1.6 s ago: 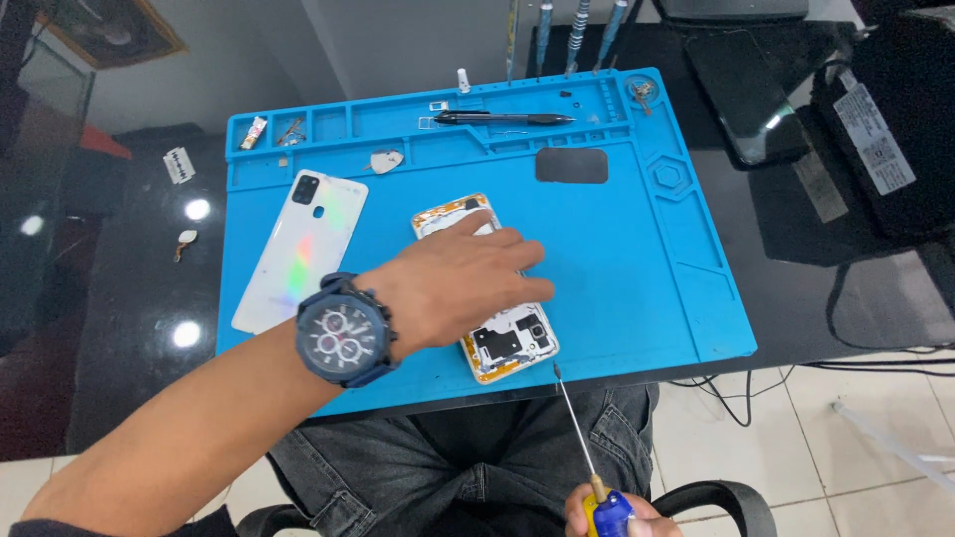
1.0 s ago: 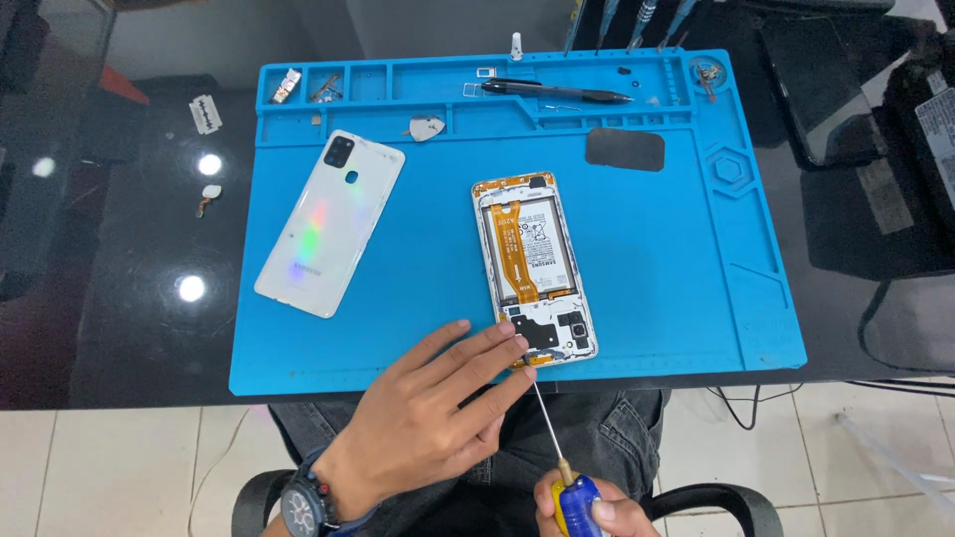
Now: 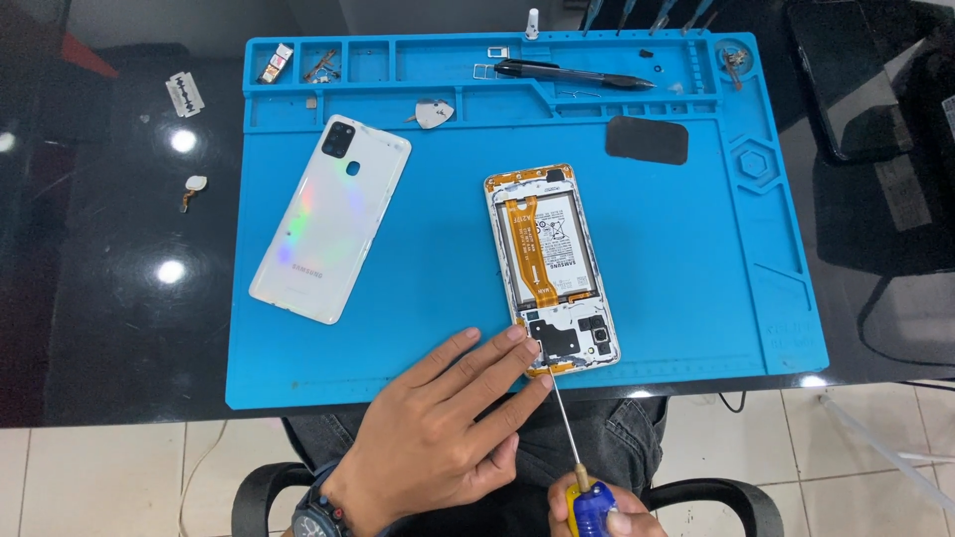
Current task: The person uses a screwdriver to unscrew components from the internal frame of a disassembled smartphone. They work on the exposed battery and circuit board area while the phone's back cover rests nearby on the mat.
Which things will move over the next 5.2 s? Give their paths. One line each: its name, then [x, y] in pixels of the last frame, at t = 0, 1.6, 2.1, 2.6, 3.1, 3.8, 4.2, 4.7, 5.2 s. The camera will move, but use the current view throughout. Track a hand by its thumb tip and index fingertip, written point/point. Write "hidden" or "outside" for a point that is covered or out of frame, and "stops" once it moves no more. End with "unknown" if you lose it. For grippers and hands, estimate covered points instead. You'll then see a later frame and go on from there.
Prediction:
right hand: [605, 507]/[558, 506] [592, 517]/[539, 512] [614, 508]/[560, 497] [618, 515]/[561, 506] [587, 518]/[545, 504] [601, 513]/[556, 504] [591, 518]/[549, 502] [587, 513]/[549, 501] [598, 517]/[556, 502]

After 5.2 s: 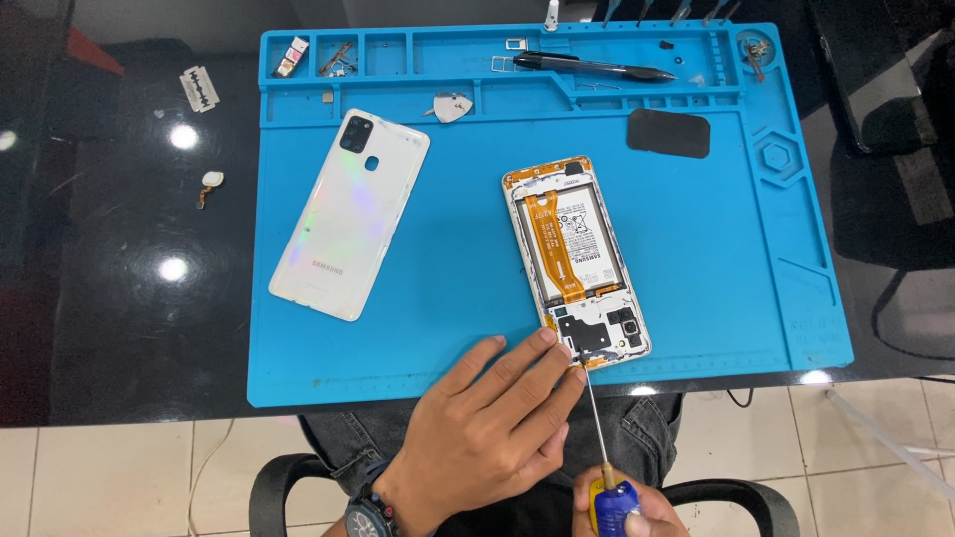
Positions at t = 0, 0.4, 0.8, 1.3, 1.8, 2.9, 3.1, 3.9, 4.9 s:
blue and yellow screwdriver: [607, 473] [639, 475] [614, 471] [643, 470] [615, 472] [616, 470] [613, 468] stops
left hand: [563, 419]/[580, 375] [567, 417]/[581, 379] [567, 416]/[588, 375] [571, 421]/[591, 374] [570, 424]/[595, 370] [569, 427]/[598, 373] [570, 428]/[600, 373] stops
right hand: [623, 515]/[578, 500] [660, 523]/[606, 504] [640, 507]/[589, 501] [669, 511]/[613, 500] [637, 506]/[587, 500] [642, 504]/[588, 503] [637, 499]/[584, 498] [635, 500]/[582, 496] [629, 505]/[576, 495]

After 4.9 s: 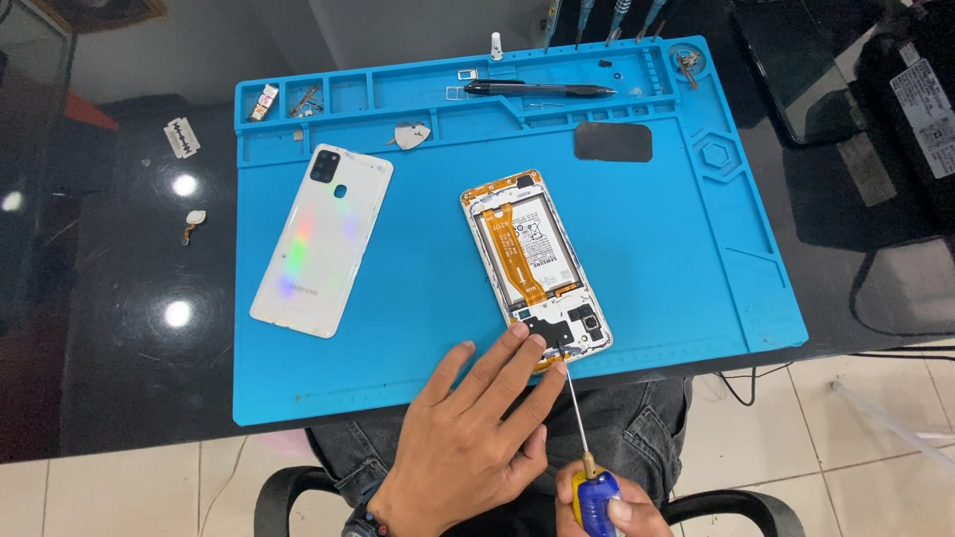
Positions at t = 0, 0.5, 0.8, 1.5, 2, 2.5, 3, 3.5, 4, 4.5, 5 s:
blue and yellow screwdriver: [588, 462] [582, 462] [581, 464] [587, 463] [583, 460] [608, 453] [590, 460] [582, 462] [582, 461] [591, 458] [584, 462]
right hand: [609, 497]/[562, 493] [603, 486]/[554, 492] [598, 497]/[553, 491] [609, 492]/[559, 492] [603, 492]/[558, 491] [616, 489]/[573, 474] [614, 493]/[567, 491] [596, 500]/[556, 487] [574, 505]/[553, 469] [610, 495]/[566, 488] [587, 506]/[560, 478]

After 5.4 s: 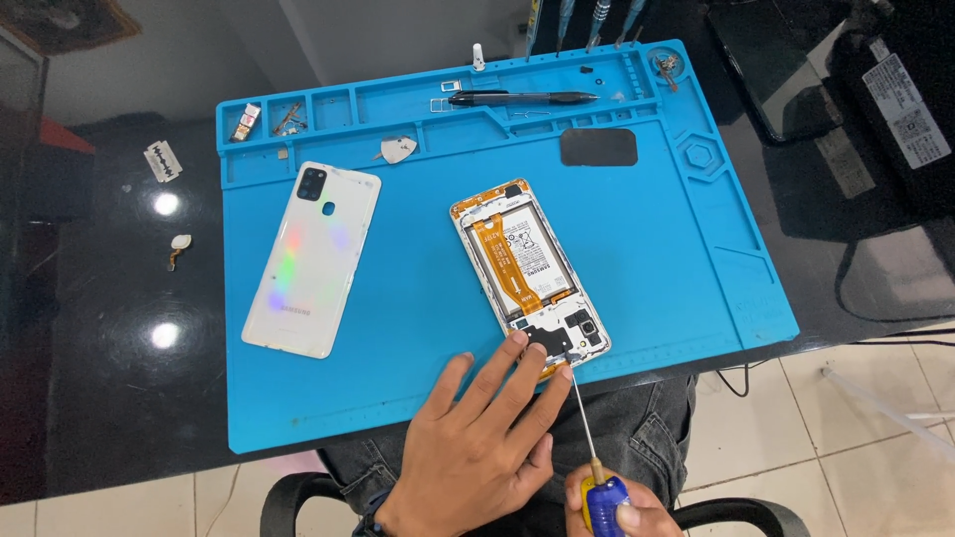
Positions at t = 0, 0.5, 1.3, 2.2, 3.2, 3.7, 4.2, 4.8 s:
blue and yellow screwdriver: [597, 467] [644, 460] [627, 471] [600, 466] [601, 464] [615, 473] [604, 469] [597, 473]
right hand: [618, 501]/[572, 497] [654, 502]/[608, 490] [634, 512]/[591, 495] [624, 492]/[576, 498] [627, 493]/[581, 504] [633, 510]/[589, 505] [625, 498]/[579, 504] [605, 512]/[570, 500]

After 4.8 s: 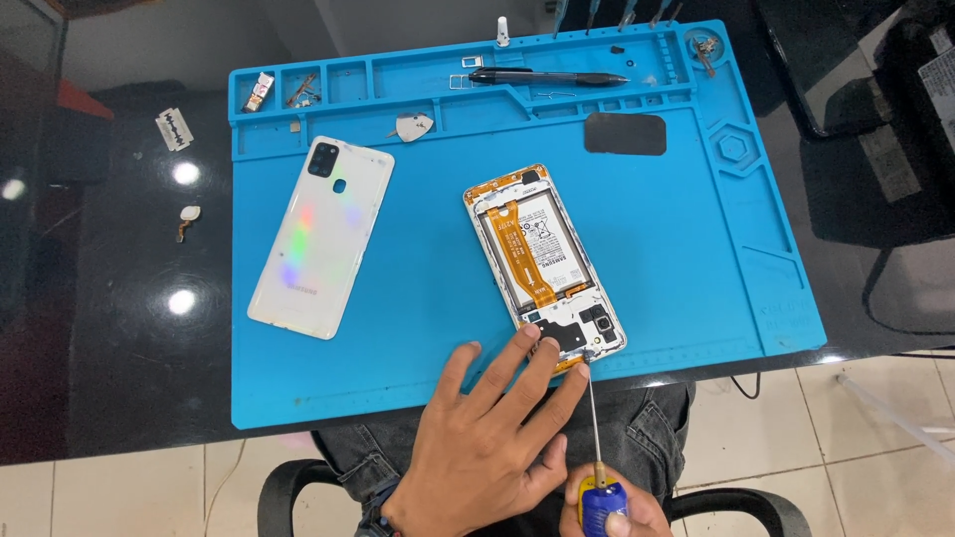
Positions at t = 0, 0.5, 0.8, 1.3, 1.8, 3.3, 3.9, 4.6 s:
blue and yellow screwdriver: [600, 471] [603, 472] [605, 469] [637, 481] [622, 471] [619, 472] [625, 476] [628, 474]
right hand: [606, 512]/[571, 496] [608, 504]/[575, 494] [610, 503]/[575, 490] [646, 500]/[604, 502] [643, 502]/[597, 505] [644, 499]/[595, 503] [647, 511]/[598, 504] [648, 508]/[602, 500]

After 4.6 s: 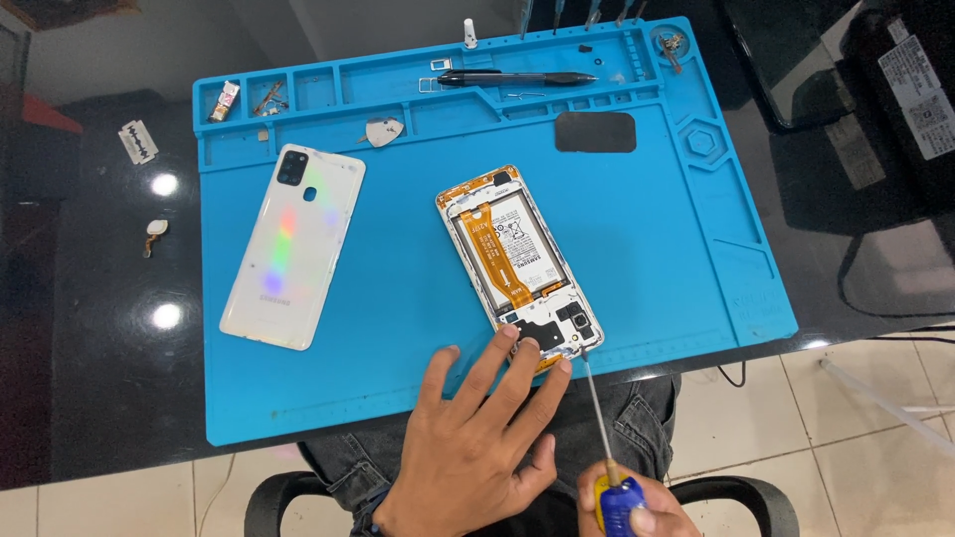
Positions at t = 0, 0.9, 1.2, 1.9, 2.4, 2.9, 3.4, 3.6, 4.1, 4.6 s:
blue and yellow screwdriver: [612, 468] [602, 460] [630, 447] [603, 452] [620, 453] [599, 453] [598, 451] [597, 453] [608, 456] [609, 441]
left hand: [550, 432]/[566, 364] [554, 432]/[569, 364] [556, 429]/[571, 361] [531, 367]/[561, 347] [505, 368]/[556, 351] [520, 370]/[557, 351] stops
right hand: [632, 501]/[587, 495] [625, 494]/[578, 493] [631, 485]/[600, 471] [614, 486]/[580, 482] [633, 494]/[590, 481] [616, 479]/[574, 481] [618, 486]/[575, 483] [611, 486]/[572, 483] [615, 495]/[580, 483] [615, 476]/[579, 468]

